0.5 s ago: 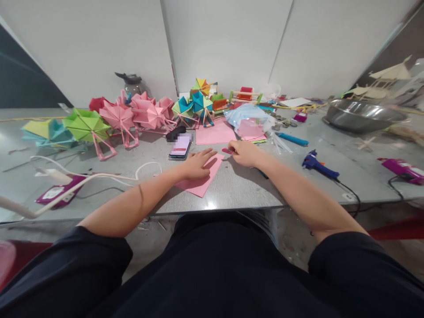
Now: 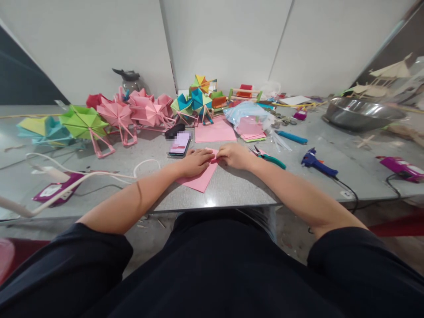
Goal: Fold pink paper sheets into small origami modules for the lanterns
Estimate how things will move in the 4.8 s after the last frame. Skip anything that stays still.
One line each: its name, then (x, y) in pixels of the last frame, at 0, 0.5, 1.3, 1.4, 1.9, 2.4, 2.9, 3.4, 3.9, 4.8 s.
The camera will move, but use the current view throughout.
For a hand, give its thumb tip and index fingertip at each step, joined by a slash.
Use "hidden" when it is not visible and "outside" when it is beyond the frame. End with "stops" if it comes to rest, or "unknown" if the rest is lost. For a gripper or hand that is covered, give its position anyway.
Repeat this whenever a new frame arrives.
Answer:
large pink paper sheet: (201, 177) (201, 177) (200, 180) (199, 180) (200, 180) (200, 180) (202, 171) (202, 173) (207, 155) (201, 176)
thin pink creasing stick: (214, 160) (214, 166) (204, 179) (206, 183) (206, 181) (208, 193) (232, 147) hidden hidden hidden
left hand: (208, 162)/(215, 157) (208, 163)/(215, 158) (210, 167)/(216, 156) (210, 165)/(217, 157) (210, 165)/(216, 158) (209, 163)/(216, 157) (207, 154)/(212, 145) (204, 149)/(208, 135) (179, 118)/(206, 142) (211, 172)/(217, 165)
right hand: (220, 159)/(216, 162) (219, 164)/(215, 168) (210, 173)/(206, 180) (211, 176)/(208, 183) (213, 175)/(208, 183) (210, 186)/(208, 194) (229, 151)/(226, 148) (218, 156)/(212, 142) (232, 134)/(233, 132) (231, 151)/(230, 149)

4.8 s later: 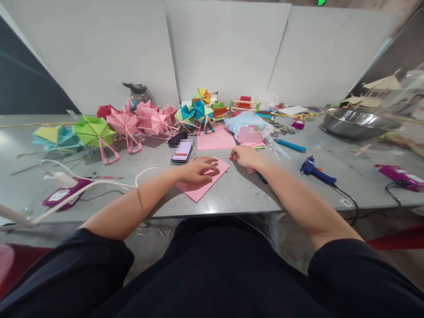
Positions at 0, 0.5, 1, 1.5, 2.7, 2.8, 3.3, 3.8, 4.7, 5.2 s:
large pink paper sheet: (202, 183) (207, 186) (209, 186) (208, 183) (207, 184) (207, 184) (208, 184) (209, 184) (205, 184) (206, 165)
thin pink creasing stick: hidden (222, 164) (226, 157) (220, 162) (219, 188) (219, 190) (220, 201) (221, 201) hidden hidden
left hand: (212, 178)/(219, 172) (218, 181)/(221, 167) (218, 181)/(219, 169) (215, 172)/(216, 160) (216, 173)/(218, 160) (216, 173)/(218, 160) (216, 174)/(219, 160) (216, 174)/(219, 160) (200, 150)/(201, 141) (185, 131)/(205, 150)
right hand: (232, 158)/(230, 157) (223, 164)/(223, 167) (225, 157)/(226, 160) (221, 163)/(219, 165) (220, 188)/(219, 194) (221, 190)/(219, 197) (221, 200)/(221, 205) (221, 200)/(220, 206) (211, 176)/(202, 153) (224, 149)/(224, 149)

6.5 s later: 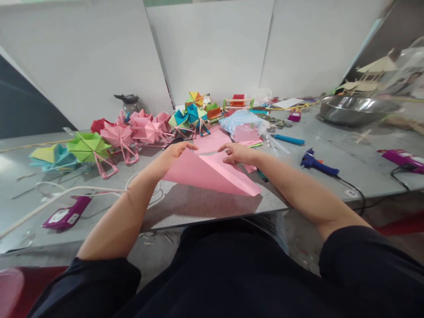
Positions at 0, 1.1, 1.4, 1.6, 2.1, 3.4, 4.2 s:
large pink paper sheet: (207, 172) (203, 215) (205, 216) (205, 216) (201, 214) (194, 204) (191, 199)
small pink paper strip: hidden hidden hidden hidden hidden (235, 178) (227, 174)
left hand: (195, 162)/(197, 155) (209, 215)/(214, 182) (211, 215)/(217, 182) (214, 212)/(216, 182) (214, 211)/(216, 182) (210, 200)/(215, 178) (211, 201)/(216, 180)
right hand: (222, 165)/(218, 154) (220, 167)/(219, 169) (221, 169)/(222, 170) (221, 169)/(223, 170) (222, 170)/(224, 171) (225, 164)/(223, 154) (227, 167)/(225, 165)

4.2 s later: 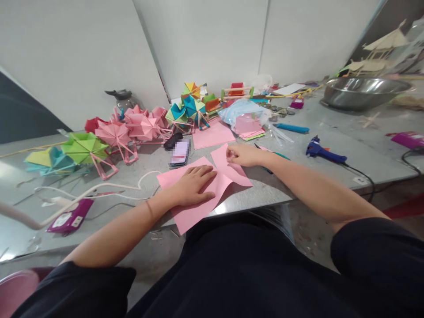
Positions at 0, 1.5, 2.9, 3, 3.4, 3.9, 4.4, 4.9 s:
small pink paper strip: (229, 167) (225, 164) (273, 133) (272, 134) (265, 134) (264, 130) (263, 126) (248, 126)
left hand: (215, 195)/(218, 174) (215, 196)/(230, 187) (222, 204)/(231, 187) (222, 204)/(231, 186) (222, 204)/(231, 186) (223, 204)/(231, 186) (222, 204)/(231, 186) (223, 209)/(230, 186)
right hand: (229, 160)/(227, 158) (235, 168)/(233, 163) (281, 135)/(277, 133) (280, 133)/(275, 131) (269, 129)/(264, 128) unknown

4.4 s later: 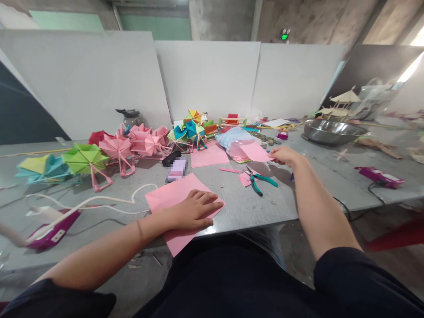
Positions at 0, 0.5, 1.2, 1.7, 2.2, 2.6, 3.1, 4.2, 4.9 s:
large pink paper sheet: (183, 208) (184, 208) (193, 211) (205, 191) (218, 148) (215, 152) (209, 158) (207, 212) (204, 221)
small pink paper strip: (254, 152) (242, 151) stops
left hand: (215, 224)/(224, 206) (216, 229)/(224, 206) (195, 235)/(200, 239) (198, 209)/(198, 209) (198, 181)/(199, 152) (195, 189)/(197, 162) (196, 174)/(193, 175) (208, 187)/(201, 194) (210, 181)/(207, 191)
right hand: (263, 156)/(267, 159) (244, 151)/(245, 146) (250, 159)/(246, 155) (226, 191)/(215, 193) (236, 158)/(234, 156) (233, 160)/(232, 157) (227, 159)/(231, 160) (206, 179)/(213, 179) (205, 182)/(212, 184)

